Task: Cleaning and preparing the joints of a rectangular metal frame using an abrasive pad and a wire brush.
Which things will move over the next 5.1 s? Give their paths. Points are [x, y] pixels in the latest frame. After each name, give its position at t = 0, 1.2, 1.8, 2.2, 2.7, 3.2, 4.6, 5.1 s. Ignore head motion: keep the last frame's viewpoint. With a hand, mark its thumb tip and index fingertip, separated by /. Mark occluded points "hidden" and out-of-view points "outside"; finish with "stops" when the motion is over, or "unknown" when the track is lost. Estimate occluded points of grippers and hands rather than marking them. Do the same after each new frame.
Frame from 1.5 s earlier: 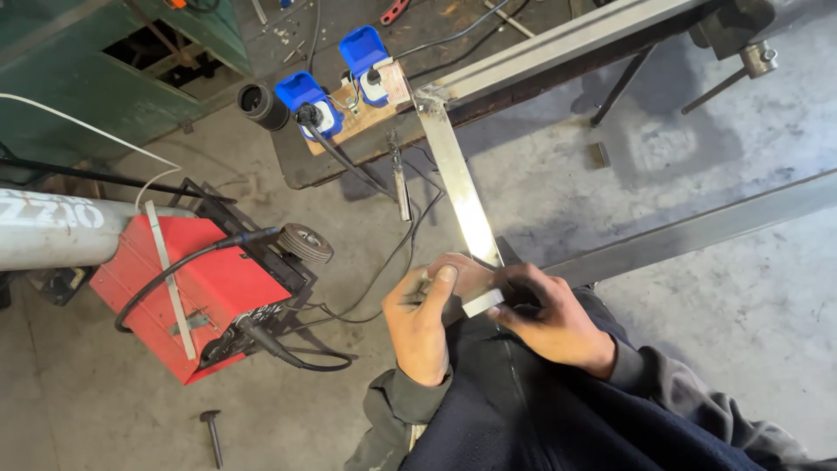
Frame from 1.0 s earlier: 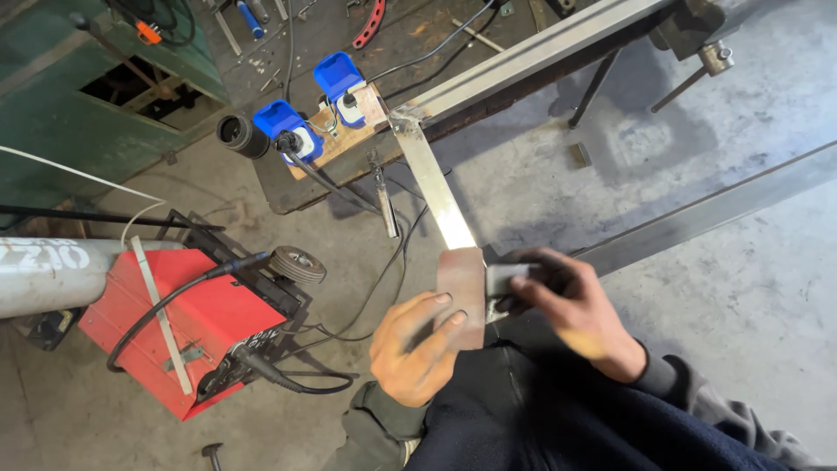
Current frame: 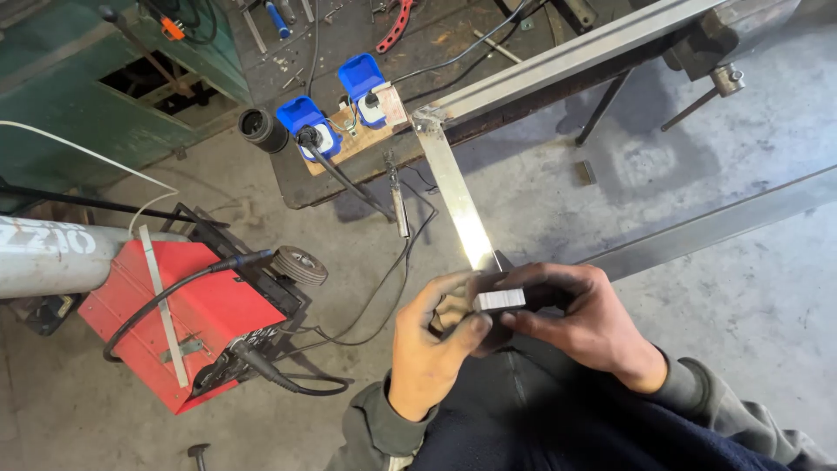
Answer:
reddish-brown sandpaper strip: [484, 288] [482, 280] [492, 303] [493, 319] [488, 297] [566, 323] [708, 247] [727, 239]
left hand: [486, 323]/[480, 278] [477, 334]/[454, 268] [491, 319]/[491, 286] [512, 375]/[497, 279] [487, 307]/[486, 272] [561, 347]/[564, 314] [724, 245]/[713, 244] [746, 232]/[719, 246]
right hand: [511, 324]/[498, 296] [501, 323]/[489, 274] [507, 316]/[494, 295] [510, 305]/[490, 283] [509, 354]/[496, 288] [584, 346]/[573, 315] [723, 239]/[710, 241] [737, 233]/[710, 229]

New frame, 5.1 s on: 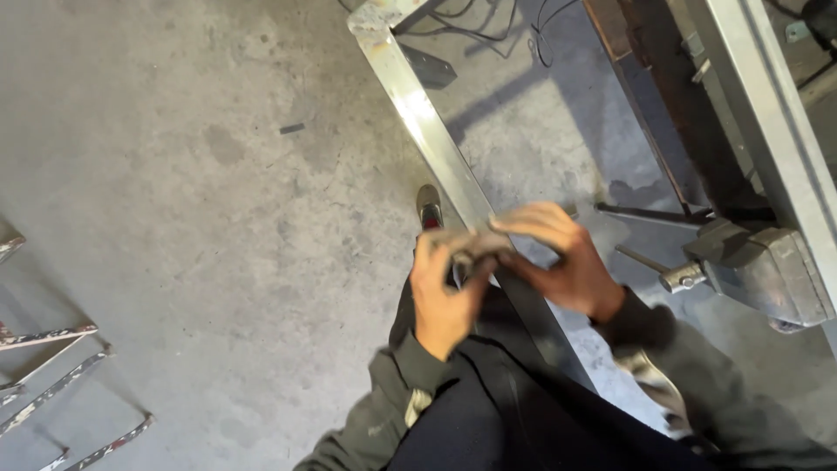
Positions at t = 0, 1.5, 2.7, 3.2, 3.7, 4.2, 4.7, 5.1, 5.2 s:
reddish-brown sandpaper strip: [485, 245] [522, 305] [480, 230] [462, 231] [413, 145] [373, 83] [373, 62] [389, 105] [389, 75]
left hand: [495, 259]/[477, 238] [534, 322]/[528, 307] [492, 239]/[470, 223] [470, 253]/[458, 223] [419, 162]/[411, 152] [389, 100]/[383, 94] [374, 64]/[368, 51] [389, 115]/[380, 99] [396, 92]/[384, 79]
right hand: [493, 253]/[495, 228] [529, 310]/[535, 294] [487, 233]/[496, 210] [473, 237]/[485, 216] [422, 152]/[423, 133] [373, 80]/[373, 67] [376, 65]/[380, 58] [401, 115]/[405, 111] [395, 80]/[404, 75]

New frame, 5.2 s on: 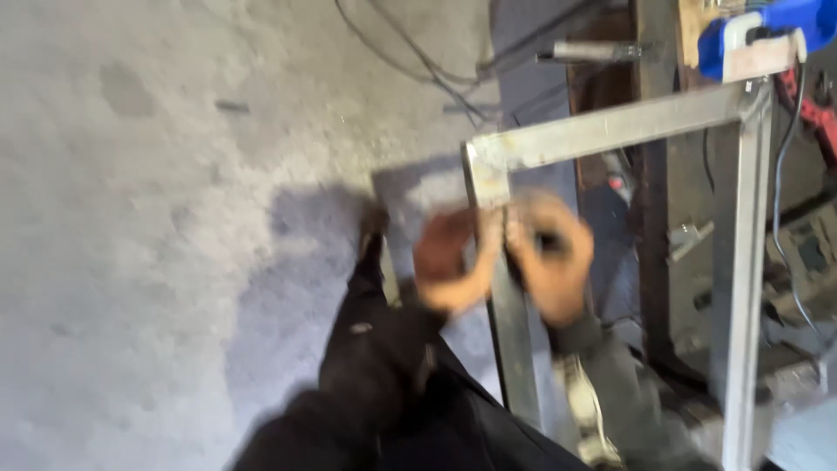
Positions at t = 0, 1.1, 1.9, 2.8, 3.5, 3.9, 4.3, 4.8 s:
reddish-brown sandpaper strip: [497, 212] [496, 208] [507, 284] [493, 225] [529, 177] [611, 127] [598, 137] [558, 132]
left hand: [498, 230]/[490, 212] [496, 225]/[485, 206] [509, 299]/[501, 286] [502, 231]/[492, 219] [517, 211]/[551, 188] [590, 139]/[620, 122] [574, 142]/[618, 130] [526, 141]/[567, 140]
right hand: [504, 221]/[515, 220] [500, 216]/[511, 216] [506, 297]/[509, 292] [498, 228]/[504, 224] [514, 205]/[522, 198] [591, 133]/[605, 129] [566, 160]/[595, 142] [550, 130]/[569, 123]

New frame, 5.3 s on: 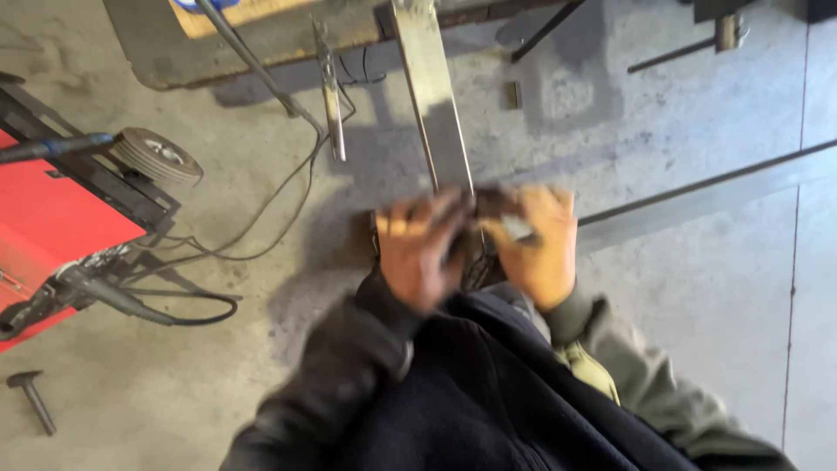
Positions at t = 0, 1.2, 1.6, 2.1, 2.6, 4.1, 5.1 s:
reddish-brown sandpaper strip: [481, 205] [480, 213] [481, 251] [477, 227] [480, 194] [493, 240] outside
left hand: [469, 238]/[475, 202] [475, 232]/[481, 205] [476, 276]/[484, 256] [462, 275]/[470, 240] [477, 215]/[478, 191] [470, 278]/[482, 246] [680, 132]/[680, 102]
right hand: [468, 221]/[494, 203] [483, 216]/[498, 223] [486, 265]/[493, 264] [481, 233]/[505, 236] [482, 204]/[488, 202] [496, 243]/[509, 263] outside

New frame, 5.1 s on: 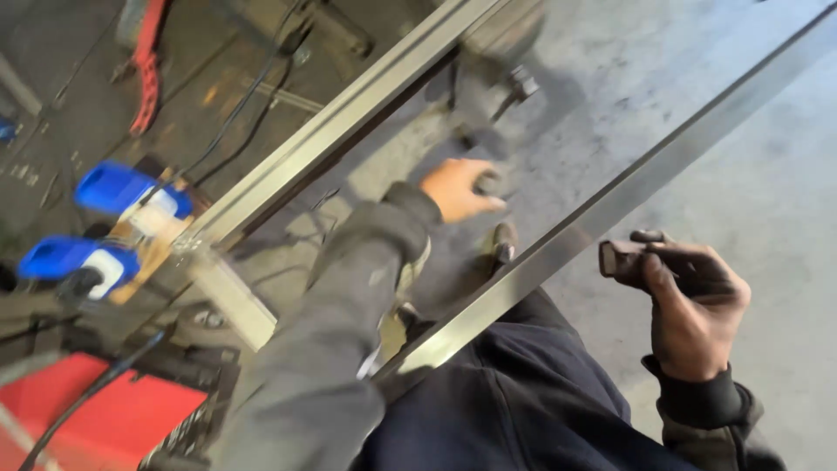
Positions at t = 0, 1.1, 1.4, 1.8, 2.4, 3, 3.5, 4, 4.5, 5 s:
reddish-brown sandpaper strip: [623, 260] [677, 372] [671, 395] [666, 417] [504, 343] [464, 418] [465, 364] [410, 430] [418, 410] [403, 420]
small grey metal block: [612, 259] hidden hidden hidden hidden [456, 417] [456, 370] hidden hidden hidden
left hand: [497, 209]/[496, 174] [516, 122]/[509, 137] [516, 134]/[513, 144] [493, 172]/[480, 148] [335, 386]/[265, 375] [474, 355]/[427, 313] [575, 387]/[573, 369] [452, 432]/[391, 424] [432, 406]/[399, 416] [411, 426]/[378, 442]
right hand: [649, 272]/[655, 252] [686, 372]/[691, 373] unknown

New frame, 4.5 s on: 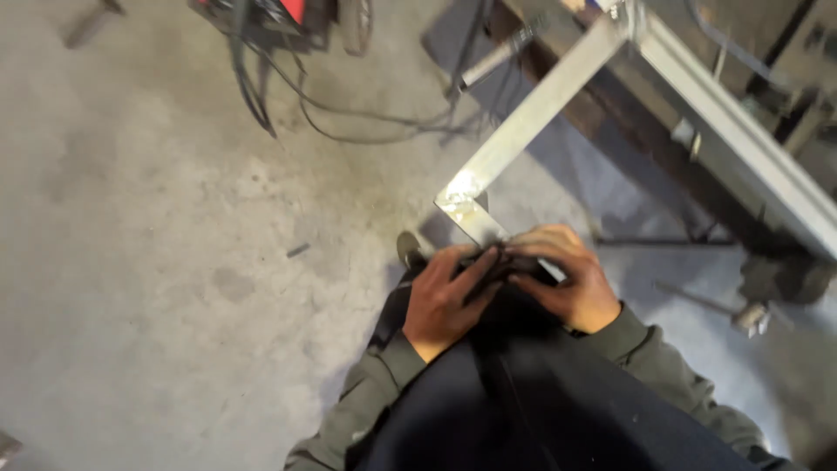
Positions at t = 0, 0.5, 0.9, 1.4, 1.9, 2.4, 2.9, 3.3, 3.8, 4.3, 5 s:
reddish-brown sandpaper strip: [502, 264] [498, 251] [517, 258] [532, 259] [456, 230] [484, 248] [509, 244] [486, 224] [514, 264] [513, 264] [519, 272]
small grey metal block: hidden hidden hidden [536, 261] [457, 228] hidden hidden hidden hidden [515, 270] [523, 277]
left hand: [502, 278]/[500, 246] [509, 263]/[490, 230] [515, 259]/[501, 239] [536, 277]/[533, 254] [472, 243]/[446, 226] [501, 255]/[486, 232] [512, 258]/[503, 234] [508, 254]/[488, 246] [514, 260]/[503, 238] [507, 259]/[499, 239] [521, 270]/[508, 252]
right hand: [507, 273]/[508, 244] [516, 242]/[512, 226] [549, 257]/[544, 231] [538, 283]/[524, 238] [533, 245]/[526, 203] [509, 286]/[512, 263] [504, 306]/[508, 254] [504, 306]/[507, 253] [507, 310]/[507, 256] [504, 306]/[508, 254] [504, 313]/[504, 251]

